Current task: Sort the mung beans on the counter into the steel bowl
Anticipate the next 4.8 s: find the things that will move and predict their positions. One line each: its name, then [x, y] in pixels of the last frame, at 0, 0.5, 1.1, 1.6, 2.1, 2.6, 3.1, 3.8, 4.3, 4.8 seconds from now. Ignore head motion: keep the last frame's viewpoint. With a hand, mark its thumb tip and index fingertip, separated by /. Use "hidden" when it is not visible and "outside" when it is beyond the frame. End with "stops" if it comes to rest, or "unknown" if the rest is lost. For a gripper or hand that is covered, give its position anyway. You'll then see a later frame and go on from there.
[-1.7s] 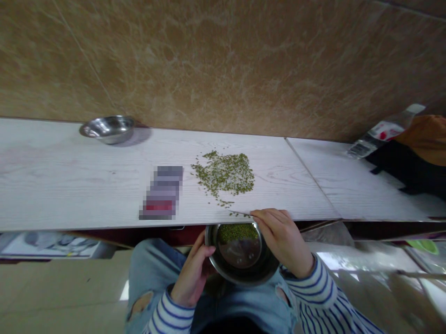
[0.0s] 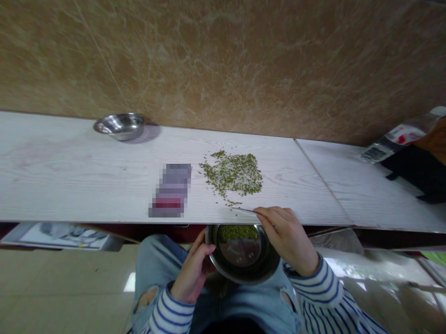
large steel bowl: [242, 251] [241, 251] [239, 250] [236, 250] [227, 248] [230, 248] [235, 251] [238, 251] stops
small metal knife: [253, 212] [256, 208] [251, 208] [247, 206] [234, 202] [232, 218] [248, 211] [245, 187] stops
left hand: [214, 244]/[214, 227] [212, 244]/[213, 227] [210, 246]/[211, 227] [208, 245]/[209, 226] [197, 243]/[200, 225] [202, 244]/[204, 225] [207, 245]/[208, 227] stops
right hand: [260, 217]/[253, 212] [262, 213]/[255, 207] [257, 213]/[251, 207] [252, 211]/[246, 205] [239, 208]/[233, 203] [241, 219]/[232, 217] [255, 215]/[247, 210] [249, 186]/[243, 184] [253, 192]/[246, 189] [252, 191]/[246, 188]

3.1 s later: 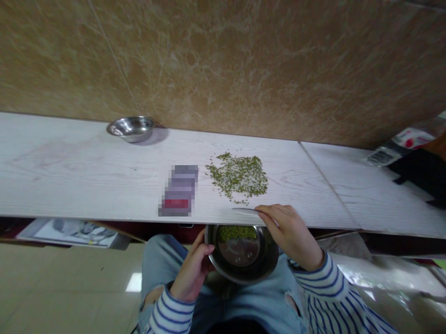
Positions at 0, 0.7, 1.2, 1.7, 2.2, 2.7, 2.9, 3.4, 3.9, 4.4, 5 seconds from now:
large steel bowl: [241, 251] [243, 252] [244, 253] [244, 253] [247, 254] stops
small metal knife: [254, 212] [251, 189] [254, 191] [254, 189] [263, 192] [269, 198] [270, 203] [276, 207] [275, 205] [270, 205] [266, 206]
left hand: [213, 245]/[214, 227] [216, 243]/[216, 226] [216, 244]/[217, 227] [216, 244]/[217, 227] [218, 244]/[219, 228] stops
right hand: [261, 216]/[253, 211] [255, 188]/[248, 185] [258, 194]/[252, 191] [258, 193]/[252, 190] [269, 198]/[262, 194] [276, 202]/[267, 198] [278, 207]/[269, 203] [285, 212]/[277, 208] [282, 211]/[274, 206] [279, 210]/[271, 206] [273, 210]/[265, 205]

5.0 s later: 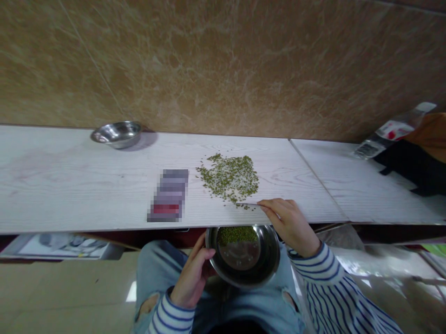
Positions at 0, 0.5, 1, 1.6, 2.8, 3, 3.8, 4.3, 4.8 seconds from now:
small metal knife: [256, 205] [255, 209] [254, 214] [252, 225] [250, 184] [249, 184] [248, 201] [257, 205] [255, 205]
left hand: [213, 248]/[212, 229] [214, 249]/[215, 231] [217, 247]/[217, 230] [223, 248]/[223, 230] [208, 244]/[208, 227] [207, 245]/[207, 228] stops
right hand: [263, 209]/[256, 204] [263, 211]/[256, 208] [261, 217]/[254, 214] [262, 232]/[253, 227] [254, 187]/[249, 183] [252, 186]/[248, 182] [256, 204]/[249, 201] [264, 209]/[257, 205] [262, 210]/[256, 206]

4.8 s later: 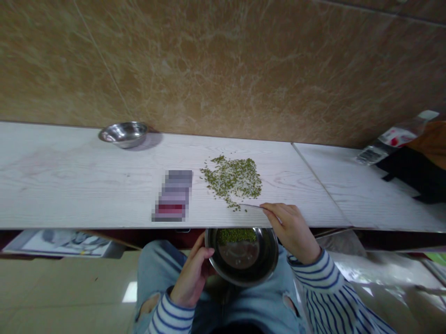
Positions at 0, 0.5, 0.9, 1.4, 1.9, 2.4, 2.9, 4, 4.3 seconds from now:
small metal knife: [259, 207] [257, 208] [254, 212] [249, 221] [251, 219] [243, 193] [246, 188] [236, 197] [241, 202]
right hand: [265, 213]/[259, 208] [263, 213]/[256, 209] [262, 215]/[255, 212] [257, 225]/[249, 221] [259, 224]/[250, 219] [250, 197]/[243, 195] [248, 190]/[242, 188] [244, 200]/[236, 197] [250, 205]/[241, 203]

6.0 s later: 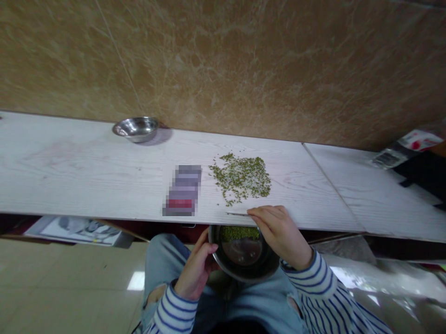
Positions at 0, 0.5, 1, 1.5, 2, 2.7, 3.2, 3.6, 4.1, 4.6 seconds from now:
small metal knife: [247, 214] [247, 226] [250, 208] [248, 206] [247, 204] [249, 197] [237, 194] [236, 200] [242, 201] [248, 195]
right hand: [254, 218]/[247, 214] [256, 231]/[247, 227] [256, 213]/[250, 208] [254, 210]/[248, 204] [253, 211]/[248, 206] [255, 200]/[249, 196] [243, 199]/[236, 195] [242, 204]/[235, 200] [249, 207]/[242, 203] [252, 197]/[245, 193]

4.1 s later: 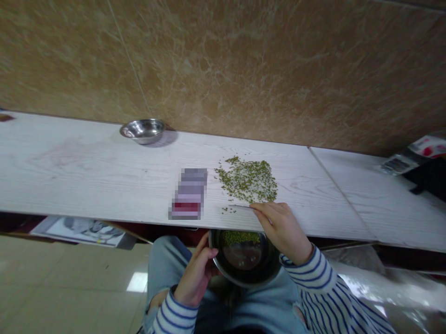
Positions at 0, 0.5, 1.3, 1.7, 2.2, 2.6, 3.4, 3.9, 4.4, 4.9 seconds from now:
large steel bowl: [245, 257] [243, 256] [232, 257] [233, 261] [234, 262] [238, 260] [236, 254] [237, 254] [239, 253] [242, 255]
small metal knife: [249, 206] [255, 199] [237, 210] [238, 231] [256, 225] [279, 214] [259, 207] [254, 192] [256, 183] [262, 171]
left hand: [216, 249]/[218, 231] [214, 247]/[215, 230] [203, 253]/[203, 232] [204, 263]/[204, 237] [205, 267]/[204, 243] [210, 259]/[207, 239] [210, 251]/[207, 233] [213, 247]/[208, 230] [214, 245]/[208, 226] [216, 250]/[212, 231]
right hand: [256, 212]/[249, 207] [259, 202]/[252, 198] [244, 214]/[237, 210] [246, 235]/[237, 230] [263, 231]/[256, 223] [285, 218]/[279, 210] [263, 210]/[258, 206] [257, 192]/[254, 190] [260, 182]/[256, 181] [266, 172]/[262, 170]

